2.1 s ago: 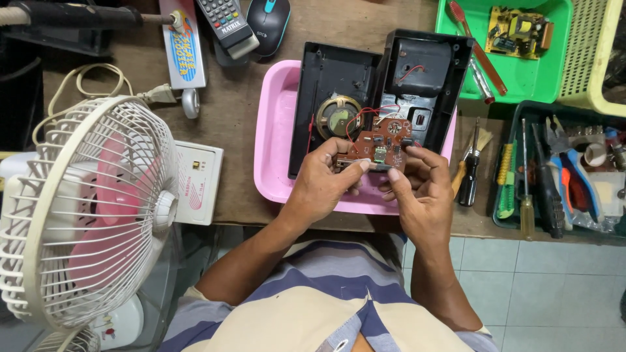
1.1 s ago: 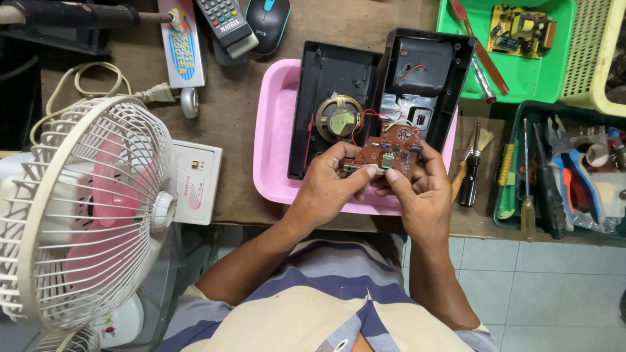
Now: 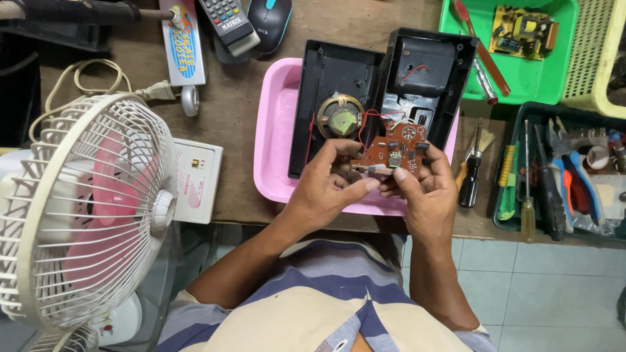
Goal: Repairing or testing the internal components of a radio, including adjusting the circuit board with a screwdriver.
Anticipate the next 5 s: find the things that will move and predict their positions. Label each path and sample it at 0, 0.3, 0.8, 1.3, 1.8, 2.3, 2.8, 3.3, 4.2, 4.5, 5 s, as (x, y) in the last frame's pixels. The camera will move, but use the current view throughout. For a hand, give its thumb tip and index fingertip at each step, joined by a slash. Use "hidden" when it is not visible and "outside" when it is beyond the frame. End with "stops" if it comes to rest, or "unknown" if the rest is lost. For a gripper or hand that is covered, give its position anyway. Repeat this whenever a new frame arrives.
left hand: (374, 185)/(359, 148) (369, 181)/(367, 151) (367, 178)/(373, 163) (369, 175)/(376, 165) (367, 173)/(376, 168) (369, 172)/(374, 169) (371, 172)/(375, 167) (370, 174)/(374, 168) (376, 182)/(362, 146) (374, 181)/(369, 151) (372, 176)/(369, 148)

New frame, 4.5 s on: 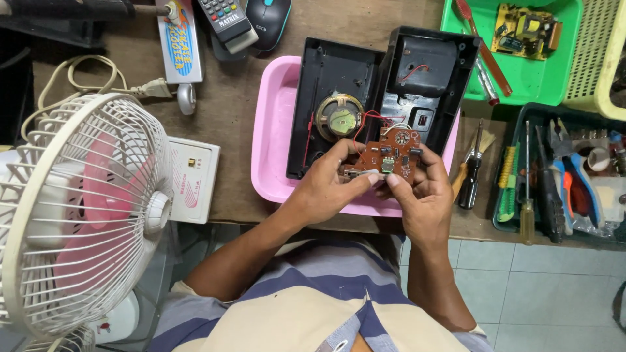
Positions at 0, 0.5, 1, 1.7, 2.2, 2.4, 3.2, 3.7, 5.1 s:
brown radio circuit board: (387, 154) (386, 154) (384, 154) (387, 153) (392, 153) (394, 152) (394, 151) (392, 148) (367, 161)
left hand: (373, 182)/(368, 151) (371, 177)/(368, 148) (371, 176)/(370, 151) (375, 176)/(371, 150) (378, 193)/(368, 142) (373, 182)/(370, 143) (380, 173)/(383, 171) (374, 163)/(379, 161) (338, 167)/(356, 168)
right hand: (392, 177)/(413, 144) (396, 175)/(418, 140) (409, 175)/(421, 137) (400, 174)/(421, 137) (408, 174)/(428, 139) (409, 174)/(429, 138) (410, 172)/(431, 138) (413, 175)/(428, 142) (411, 182)/(375, 160)

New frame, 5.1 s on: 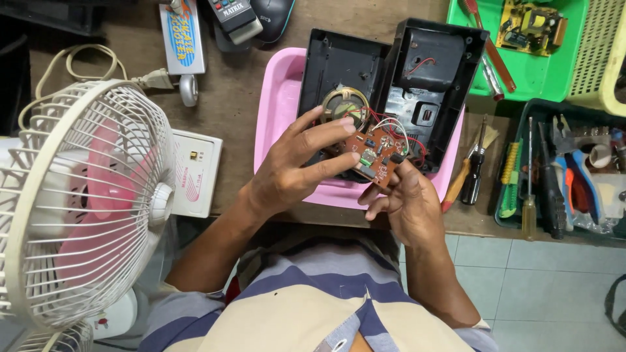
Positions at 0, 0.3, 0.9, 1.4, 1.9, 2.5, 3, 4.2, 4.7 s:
brown radio circuit board: (373, 154) (359, 159) (354, 161) (354, 151) (345, 154) (327, 139) (332, 134) (340, 137) (344, 139)
left hand: (345, 159)/(363, 160) (332, 168)/(352, 167) (325, 169)/(346, 167) (311, 161)/(295, 128) (335, 162)/(331, 142) (312, 137)/(313, 130) (319, 130)/(324, 129) (320, 131)/(332, 132) (326, 135)/(333, 135)
right hand: (416, 176)/(379, 154) (388, 175)/(367, 160) (382, 174)/(366, 159) (378, 170)/(368, 153) (369, 176)/(363, 155) (398, 183)/(395, 164) (370, 143)/(389, 111) (369, 134)/(369, 130) (374, 125)/(376, 127)

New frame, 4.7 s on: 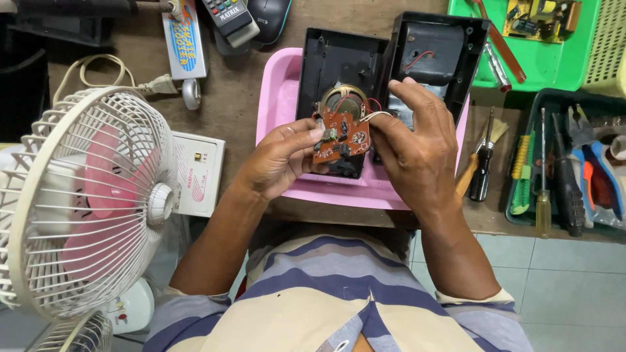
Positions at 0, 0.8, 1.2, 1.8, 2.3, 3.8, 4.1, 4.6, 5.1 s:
brown radio circuit board: (340, 136) (345, 134) (349, 143) (354, 150) (351, 149) (358, 151) stops
left hand: (321, 132)/(330, 133) (325, 130)/(329, 126) (332, 138)/(336, 129) (337, 149)/(339, 138) (331, 143)/(338, 139) (340, 145)/(350, 145) stops
right hand: (369, 121)/(371, 123) (415, 158)/(421, 152) (378, 161)/(384, 145) (380, 162)/(376, 155) (375, 168)/(378, 155) (391, 164)/(382, 157) stops

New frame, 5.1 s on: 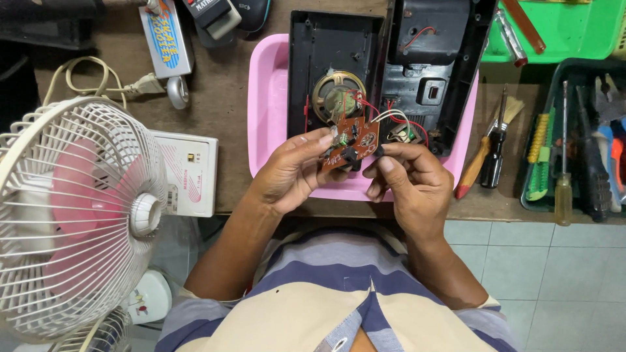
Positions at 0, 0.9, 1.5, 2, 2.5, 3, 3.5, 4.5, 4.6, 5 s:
brown radio circuit board: (350, 144) (350, 145) (348, 142) (352, 152) (354, 151) (350, 148) (349, 147) (359, 159) stops
small black magnifying loupe: hidden hidden hidden hidden (527, 29) (526, 25) (471, 83) (390, 169) (390, 169) (393, 174)
clear tester screwdriver with red cap: (511, 39) (511, 39) hidden hidden (498, 23) (526, 27) stops
left hand: (330, 138)/(346, 136) (331, 142)/(345, 139) (328, 144)/(347, 137) (329, 149)/(329, 148) (331, 146)/(334, 146) (326, 144)/(331, 143) (328, 144)/(333, 143) (343, 151)/(353, 141) (340, 152)/(350, 142) (339, 155)/(351, 143)
right hand: (385, 160)/(383, 147) (387, 159)/(384, 149) (502, 51)/(506, 56) (506, 46)/(507, 35) (518, 40)/outside (511, 31)/(526, 1) (445, 157)/(443, 145) (393, 178)/(397, 152) (396, 178)/(397, 153) (400, 173)/(389, 157)

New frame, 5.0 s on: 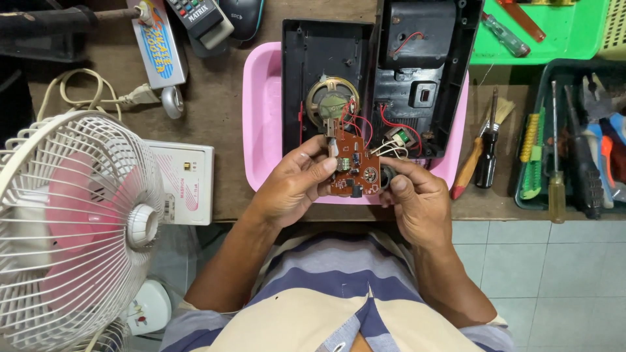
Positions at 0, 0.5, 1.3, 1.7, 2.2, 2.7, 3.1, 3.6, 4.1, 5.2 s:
brown radio circuit board: (353, 166) (352, 164) (355, 164) (356, 161) (358, 161) (358, 164) (359, 167) (359, 158) (357, 168) (362, 155)
left hand: (334, 160)/(345, 148) (334, 159)/(346, 141) (336, 159)/(349, 143) (337, 157)/(349, 148) (338, 158)/(347, 153) (338, 160)/(348, 154) (341, 162)/(350, 155) (339, 155)/(346, 149) (342, 165)/(348, 138) (337, 178)/(360, 160)
right hand: (394, 176)/(383, 160) (397, 180)/(383, 160) (390, 184)/(390, 158) (387, 184)/(396, 156) (385, 183)/(400, 158) (384, 187)/(400, 163) (389, 192)/(399, 164) (409, 183)/(397, 167) (374, 183)/(365, 173) (379, 158)/(369, 164)

